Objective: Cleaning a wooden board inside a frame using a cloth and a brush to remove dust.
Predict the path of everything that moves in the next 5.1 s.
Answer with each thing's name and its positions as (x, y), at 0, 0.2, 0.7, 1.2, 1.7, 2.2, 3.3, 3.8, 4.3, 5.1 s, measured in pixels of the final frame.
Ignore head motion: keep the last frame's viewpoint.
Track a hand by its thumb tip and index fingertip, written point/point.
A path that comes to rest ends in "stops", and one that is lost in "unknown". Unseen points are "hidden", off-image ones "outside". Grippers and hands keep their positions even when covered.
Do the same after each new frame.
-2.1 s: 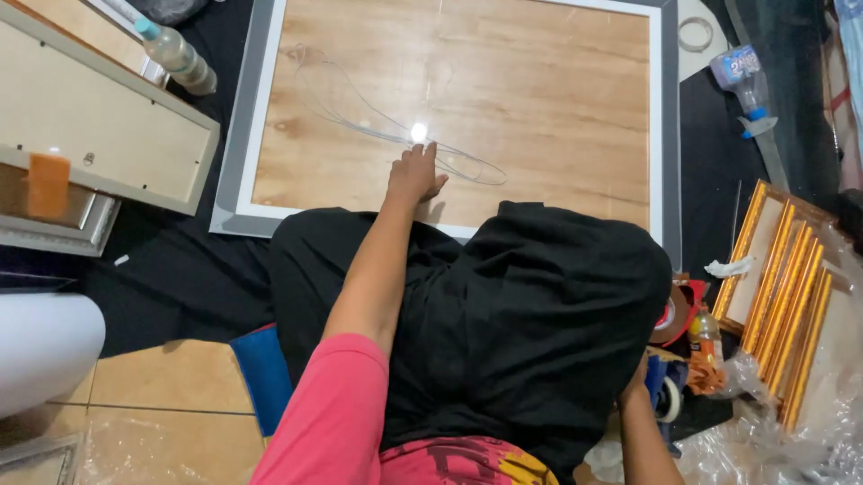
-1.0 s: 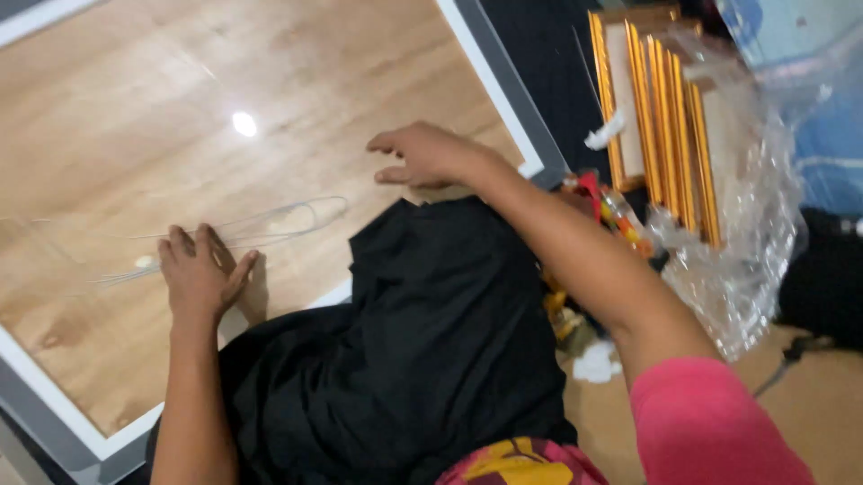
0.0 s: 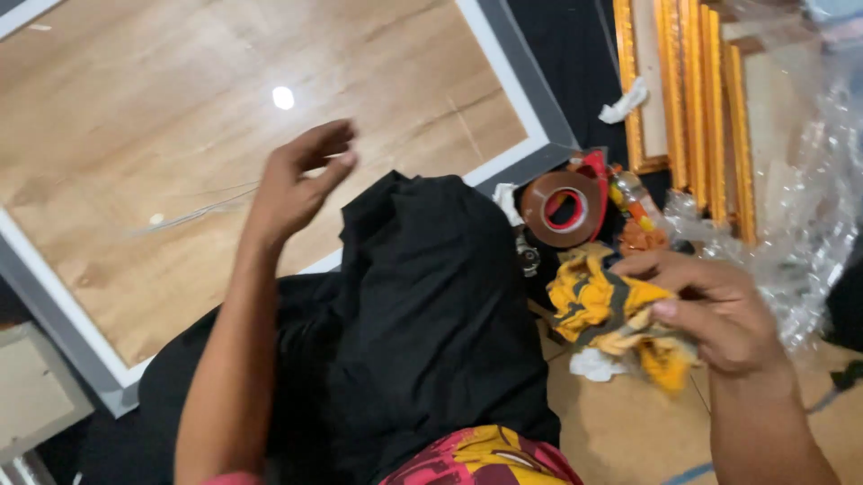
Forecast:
yellow cloth with dark stripes: (614, 313) (309, 221) (151, 229) (149, 234) (164, 247) (82, 323) (281, 165) (72, 311) (134, 134) outside
left hand: (353, 160)/(348, 128) (356, 193)/(376, 125) (85, 223)/(71, 217) (198, 261)/(151, 243) (103, 406)/(36, 435) (97, 432)/(37, 461) (84, 431)/(38, 451) (83, 436)/(36, 458) (82, 427)/(39, 448) (87, 429)/(33, 456)
right hand: (663, 315)/(648, 306) (447, 177)/(435, 152) (255, 159)/(252, 116) (268, 170)/(247, 147) (199, 249)/(192, 197) (161, 322)/(119, 283) (332, 178)/(336, 131) (110, 368)/(69, 346) (210, 169)/(202, 136) (33, 355)/outside

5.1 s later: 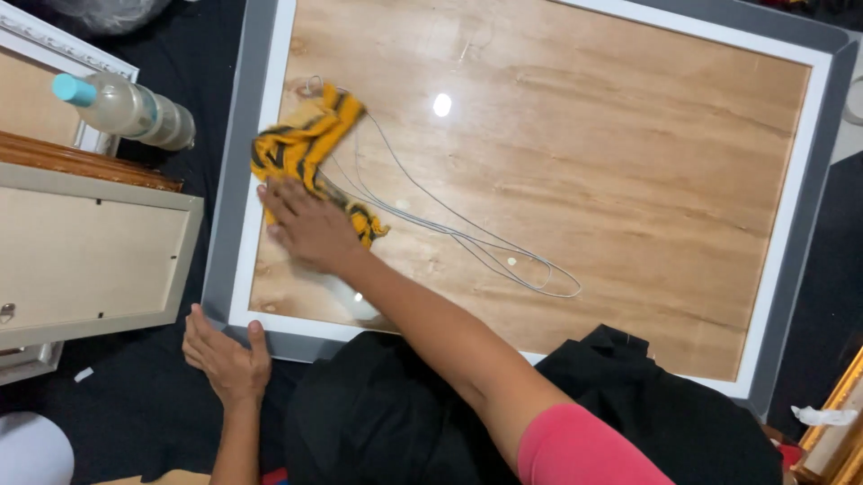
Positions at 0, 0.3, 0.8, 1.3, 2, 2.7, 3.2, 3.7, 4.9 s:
yellow cloth with dark stripes: (310, 159) (476, 161) (723, 226) (425, 119) (695, 178) (533, 26) (756, 172) (403, 44) (487, 16)
left hand: (256, 321)/(197, 308) (260, 323)/(207, 307) (421, 221)/(375, 178) (420, 216)/(376, 183) (448, 209)/(371, 170) (449, 216)/(370, 164) (437, 197)/(369, 146) (343, 69)/(319, 35) (353, 82)/(326, 45)
right hand: (272, 225)/(262, 185) (479, 169)/(493, 130) (661, 194)/(702, 194) (341, 142)/(335, 103) (650, 121)/(698, 122) (514, 41)/(526, 12) (729, 129)/(767, 142) (337, 56)/(323, 22) (390, 33)/outside

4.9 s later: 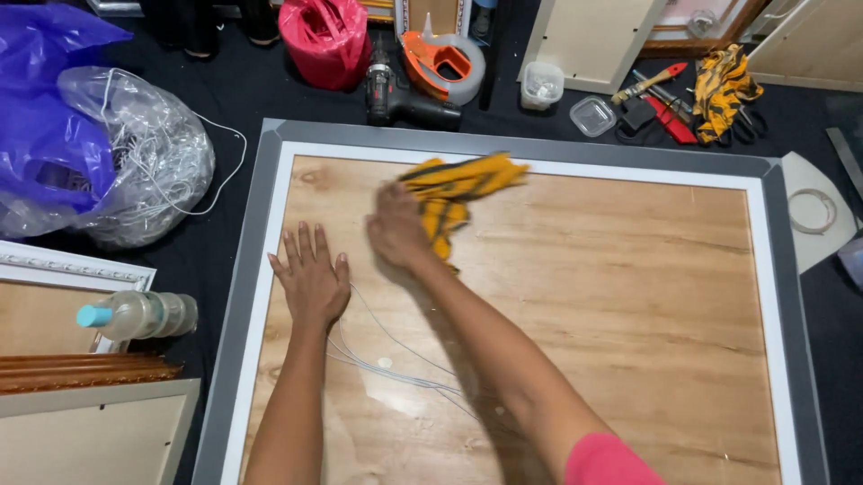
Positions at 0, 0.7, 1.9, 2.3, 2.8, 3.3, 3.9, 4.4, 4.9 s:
yellow cloth with dark stripes: (448, 195) (714, 220) (702, 247) (546, 211) (461, 313) (500, 338) (477, 396) (517, 385) (347, 377)
left hand: (341, 257)/(320, 231) (355, 254)/(331, 227) (349, 254)/(326, 227) (343, 250)/(317, 222) (283, 289)/(274, 265) (252, 326)/(217, 302) (267, 318)/(236, 298) (574, 425)/(573, 382) (392, 398)/(349, 374)
right hand: (370, 217)/(384, 186) (714, 213)/(724, 209) (683, 236)/(714, 220) (482, 202)/(505, 179) (468, 310)/(482, 281) (434, 336)/(446, 302) (475, 432)/(472, 389) (630, 443)/(620, 403) outside

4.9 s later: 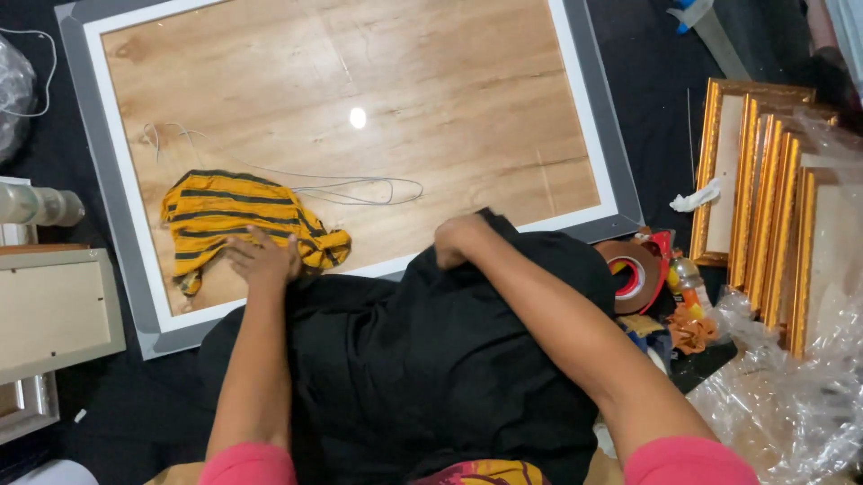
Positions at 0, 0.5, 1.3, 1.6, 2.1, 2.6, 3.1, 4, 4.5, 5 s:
yellow cloth with dark stripes: (245, 225) (527, 189) (312, 249) (279, 261) (487, 191) (374, 206) (222, 258) (423, 132) (180, 207) (459, 100)
left hand: (292, 231)/(251, 225) (566, 233)/(565, 188) (304, 284)/(261, 254) (276, 243)/(237, 238) (529, 212)/(507, 178) (401, 226)/(378, 182) (269, 237)/(206, 247) (443, 161)/(431, 121) (211, 197)/(163, 197) (532, 122)/(513, 83)
right hand: (445, 266)/(447, 251) (440, 166)/(445, 154) (394, 187)/(398, 175) (398, 186)/(403, 173) (409, 170)/(418, 154) (408, 169)/(431, 145) (379, 199)/(400, 176) (420, 135)/(444, 127) (401, 148)/(431, 137) (435, 99)/(459, 88)

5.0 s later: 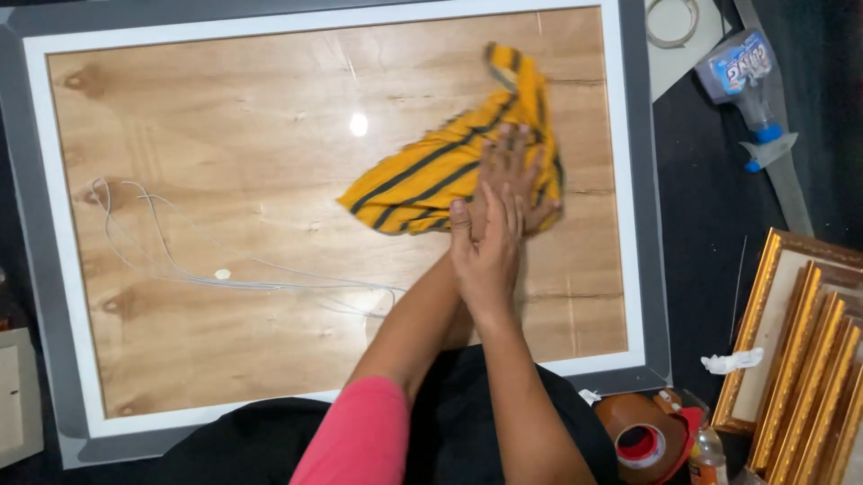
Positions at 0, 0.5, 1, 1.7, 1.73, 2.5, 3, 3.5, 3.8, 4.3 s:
yellow cloth with dark stripes: (472, 159) (361, 112) (192, 143) (540, 147) (547, 156) (494, 98) (477, 311) (383, 92) (363, 291) (278, 168)
left hand: (556, 204)/(540, 151) (392, 137)/(357, 85) (271, 119)/(206, 99) (619, 199)/(611, 145) (616, 227)/(617, 172) (529, 132)/(501, 79) (469, 349)/(486, 305) (428, 119)/(385, 63) (404, 350)/(386, 280) (325, 155)/(280, 102)
right hand: (451, 206)/(482, 182) (467, 220)/(477, 205) (478, 216)/(474, 195) (590, 194)/(562, 177) (591, 195)/(563, 176) (554, 199)/(521, 183) (516, 220)/(481, 205) (497, 211)/(463, 208) (472, 242)/(435, 234) (401, 242)/(386, 244)

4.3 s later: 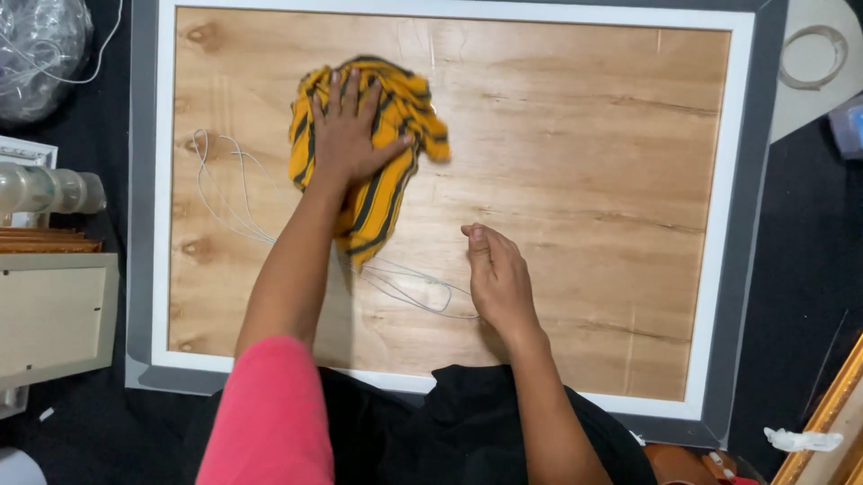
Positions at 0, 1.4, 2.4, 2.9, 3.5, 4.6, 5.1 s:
yellow cloth with dark stripes: (367, 145) (162, 157) (693, 405) (505, 323) (560, 398) (29, 468) (92, 385)
left hand: (412, 139)/(379, 83) (237, 74)/(180, 50) (630, 363)/(649, 298) (457, 312)/(427, 247) (595, 360)/(583, 291) (145, 402)/(78, 384) (141, 412)/(56, 402)
right hand: (480, 231)/(461, 232) (415, 304)/(440, 256) outside outside outside (72, 453)/(67, 422) (87, 369)/(91, 356)

